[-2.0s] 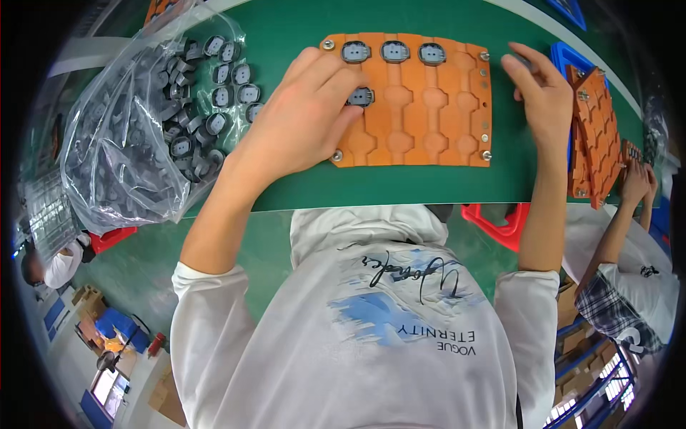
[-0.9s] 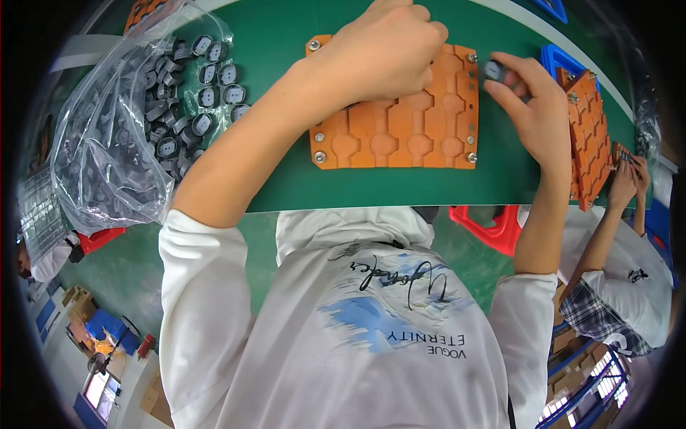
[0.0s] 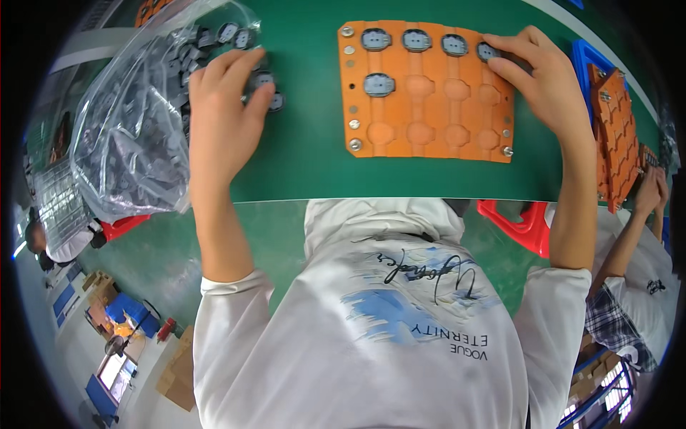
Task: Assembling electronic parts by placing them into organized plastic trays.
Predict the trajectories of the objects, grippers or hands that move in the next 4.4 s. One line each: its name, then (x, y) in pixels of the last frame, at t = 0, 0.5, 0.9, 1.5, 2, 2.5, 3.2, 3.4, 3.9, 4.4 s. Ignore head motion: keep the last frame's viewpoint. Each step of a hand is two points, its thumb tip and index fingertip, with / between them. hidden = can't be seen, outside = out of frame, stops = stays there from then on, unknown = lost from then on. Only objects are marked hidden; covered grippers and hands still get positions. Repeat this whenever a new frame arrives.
grey electronic part: hidden (281, 92) (440, 76) (432, 81) (424, 86) stops
grey electronic part: hidden (584, 78) (499, 94) (470, 90) (460, 89) stops
grey electronic part: hidden (578, 120) hidden hidden hidden hidden (537, 110) (531, 105) (509, 93) (491, 94)
grey electronic part: hidden hidden (327, 57) (327, 57) (327, 57) (327, 57) (320, 58) (318, 58) (385, 137) hidden
left hand: (268, 86)/(264, 54) (281, 107)/(289, 81) (427, 103)/(457, 91) (413, 99)/(446, 83) (409, 84)/(428, 66) (409, 97)/(426, 85) (382, 64)/(400, 36) (323, 70)/(334, 37) (370, 149)/(387, 124) (370, 141)/(393, 124)
right hand: (499, 60)/(493, 38) (584, 94)/(561, 47) (496, 108)/(496, 76) (470, 109)/(462, 73) (460, 103)/(457, 76) (475, 91)/(472, 63) (532, 119)/(536, 81) (535, 121)/(530, 88) (509, 101)/(512, 74) (494, 103)/(492, 76)

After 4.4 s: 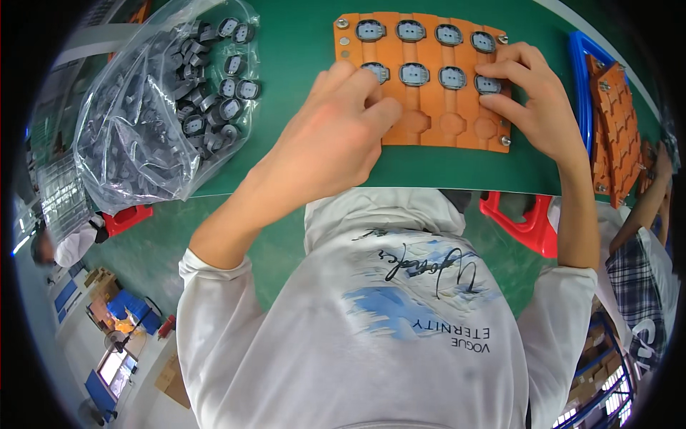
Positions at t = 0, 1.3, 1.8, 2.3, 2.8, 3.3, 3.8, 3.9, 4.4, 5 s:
grey electronic part: hidden (255, 54) (255, 54) (343, 5) (413, 68) (457, 124) (452, 124) (453, 123) (450, 123) (444, 122)
grey electronic part: hidden hidden hidden hidden hidden hidden (261, 32) (260, 32) (445, 86) (534, 81)
left hand: (366, 132)/(388, 114) (407, 132)/(427, 122) (428, 139)/(434, 132) (421, 143)/(440, 135) (412, 134)/(429, 118) (334, 62)/(338, 36) (254, 45)/(254, 18) (258, 43)/(259, 15) (425, 97)/(445, 63) (494, 96)/(512, 84)
right hand: (491, 93)/(488, 66) (490, 95)/(487, 66) (360, 36)/(340, 20) (358, 6)/outside (528, 117)/(527, 92) (465, 139)/(457, 111) (460, 140)/(455, 110) (458, 139)/(456, 108) (457, 144)/(459, 111) (520, 121)/(526, 98)

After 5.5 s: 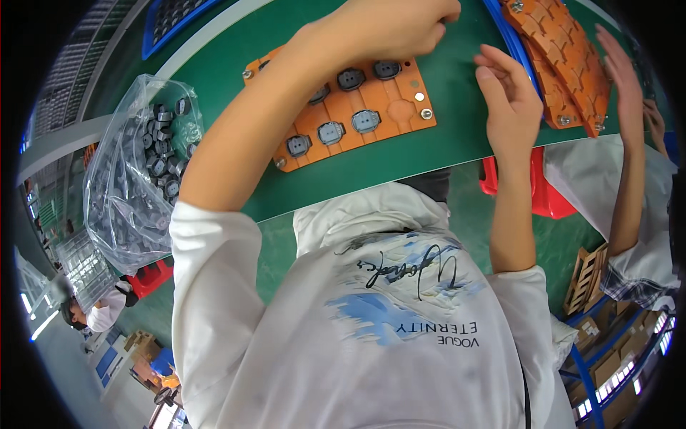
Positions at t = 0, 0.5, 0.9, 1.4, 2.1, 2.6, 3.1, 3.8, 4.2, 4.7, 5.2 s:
orange plastic tray: (337, 92) (337, 92) (337, 92) (337, 92) (337, 92) (333, 65) outside outside outside outside hidden
orange plastic tray: (549, 64) (549, 64) (549, 64) (549, 64) (549, 64) (549, 64) (548, 51) (560, 54) (574, 46) (357, 81) (325, 93)
grey electronic part: (266, 72) (266, 72) (266, 72) (266, 72) (266, 72) (267, 48) hidden hidden hidden hidden hidden
grey electronic part: (331, 41) (331, 41) (331, 41) (331, 41) (331, 41) (333, 21) hidden hidden hidden hidden hidden
grey electronic part: (366, 30) (366, 30) (366, 30) (366, 30) (366, 30) (368, 12) hidden hidden hidden hidden hidden
grey electronic part: (352, 78) hidden hidden hidden hidden (347, 56) hidden hidden hidden hidden hidden
grey electronic part: (387, 68) hidden hidden hidden hidden (386, 47) hidden hidden hidden hidden hidden
grey electronic part: (366, 120) hidden hidden hidden hidden (369, 97) hidden hidden hidden hidden hidden
grey electronic part: (420, 67) (413, 92) (424, 86) hidden hidden (400, 88) hidden hidden hidden hidden hidden
left hand: (435, 36)/(437, 29) (397, 118)/(413, 97) (412, 115)/(413, 92) (413, 100)/(412, 83) (398, 122)/(413, 106) (361, 113)/(360, 47) outside (204, 31)/(191, 31) (193, 114)/(159, 106) (199, 120)/(184, 102) (319, 88)/(319, 53)
right hand: (479, 69)/(481, 46) (531, 124)/(527, 106) (526, 134)/(523, 117) (519, 138)/(513, 123) (589, 124)/(576, 125) (588, 103)/(611, 116) (584, 83)/(606, 84) (569, 53)/(588, 48) (604, 45)/(600, 38) (397, 109)/(370, 103) (361, 139)/(356, 76)

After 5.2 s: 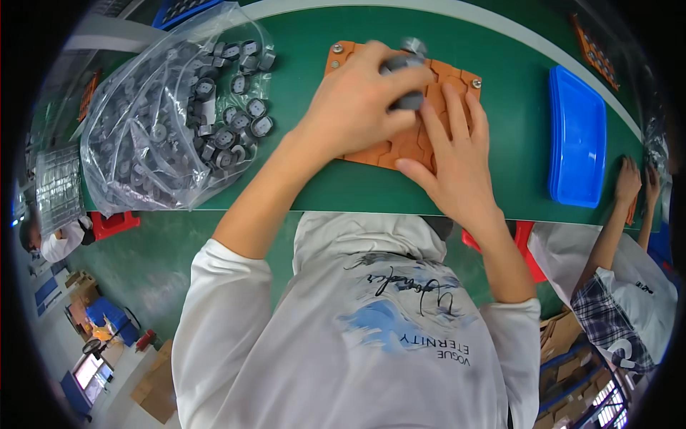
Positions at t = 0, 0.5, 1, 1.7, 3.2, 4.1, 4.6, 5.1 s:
orange plastic tray: (399, 107) (423, 124) stops
grey electronic part: hidden hidden (460, 107) (447, 73) (417, 76) stops
grey electronic part: hidden (425, 149) (411, 168) stops
left hand: (398, 101)/(413, 73) (426, 157)/(461, 127) (381, 106)/(387, 82) (382, 109)/(384, 80) (395, 83)/(388, 78) (388, 85)/(394, 69) (385, 86)/(388, 70) (380, 128)/(395, 110)
right hand: (409, 158)/(429, 105) (480, 163)/(477, 119) (441, 104)/(451, 91) (418, 66)/(430, 71) (429, 83)/(437, 73) (422, 88)/(422, 72) (424, 87)/(428, 69) (428, 106)/(437, 100)

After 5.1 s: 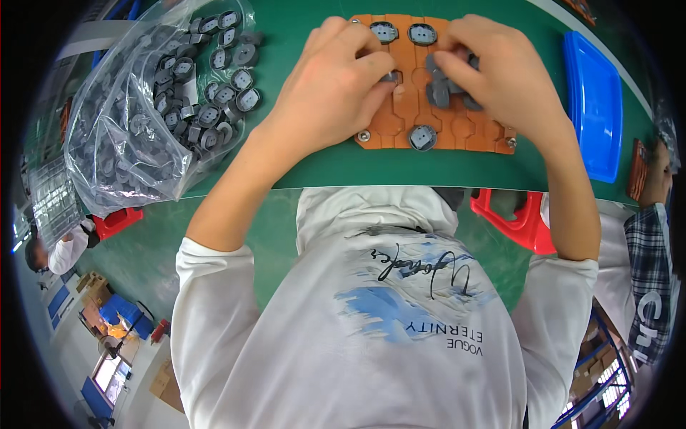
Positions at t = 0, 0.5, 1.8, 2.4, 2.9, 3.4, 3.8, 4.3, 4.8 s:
grey electronic part: (421, 137) (421, 137) (421, 137) (394, 123) (391, 128) (391, 132) (395, 122) hidden hidden
grey electronic part: hidden hidden (447, 64) (428, 76) stops
grey electronic part: hidden hidden hidden hidden hidden hidden (465, 100) (462, 97) (451, 111)
left hand: (383, 90)/(400, 69) (373, 89)/(399, 75) (386, 90)/(392, 61) (381, 137)/(394, 122) (381, 143)/(401, 116) (377, 147)/(393, 114) (379, 131)/(398, 105) (385, 138)/(406, 114) (380, 135)/(402, 118)
right hand: (438, 64)/(447, 57) (438, 102)/(435, 78) (442, 81)/(452, 58) (442, 90)/(425, 57) (439, 89)/(428, 62) (436, 88)/(430, 62) (480, 83)/(476, 52) (473, 100)/(461, 74) (449, 122)/(446, 101)

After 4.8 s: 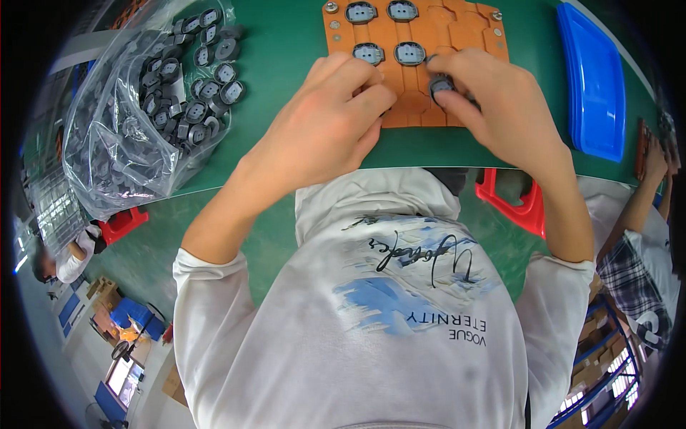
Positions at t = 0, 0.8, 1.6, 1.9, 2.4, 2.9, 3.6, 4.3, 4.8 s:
grey electronic part: (442, 88) (441, 91) (417, 104) stops
grey electronic part: (443, 48) (443, 48) (443, 48) (443, 48) (449, 54) (455, 21) hidden hidden (447, 13)
grey electronic part: hidden (480, 48) (480, 48) (480, 49) (491, 33) (504, 32) (479, 19) stops
grey electronic part: hidden (474, 106) (500, 77) (510, 67) (523, 46) (542, 48) (543, 40) (544, 29) (526, 52)
left hand: (369, 118)/(389, 99) (372, 120)/(382, 94) (381, 115)/(396, 87) (400, 116)/(417, 93) (443, 56)/(454, 42) (446, 27)/(443, 11) (450, 25)/(439, 15) (507, 53)/(509, 11) (442, 56)/(450, 40)
right hand: (441, 101)/(435, 79) (441, 101)/(452, 79) (436, 105)/(433, 71) (477, 66)/(473, 30) (494, 47)/(493, 24) (512, 47)/(509, 24) (492, 28)/(498, 22) outside (516, 47)/(509, 30)

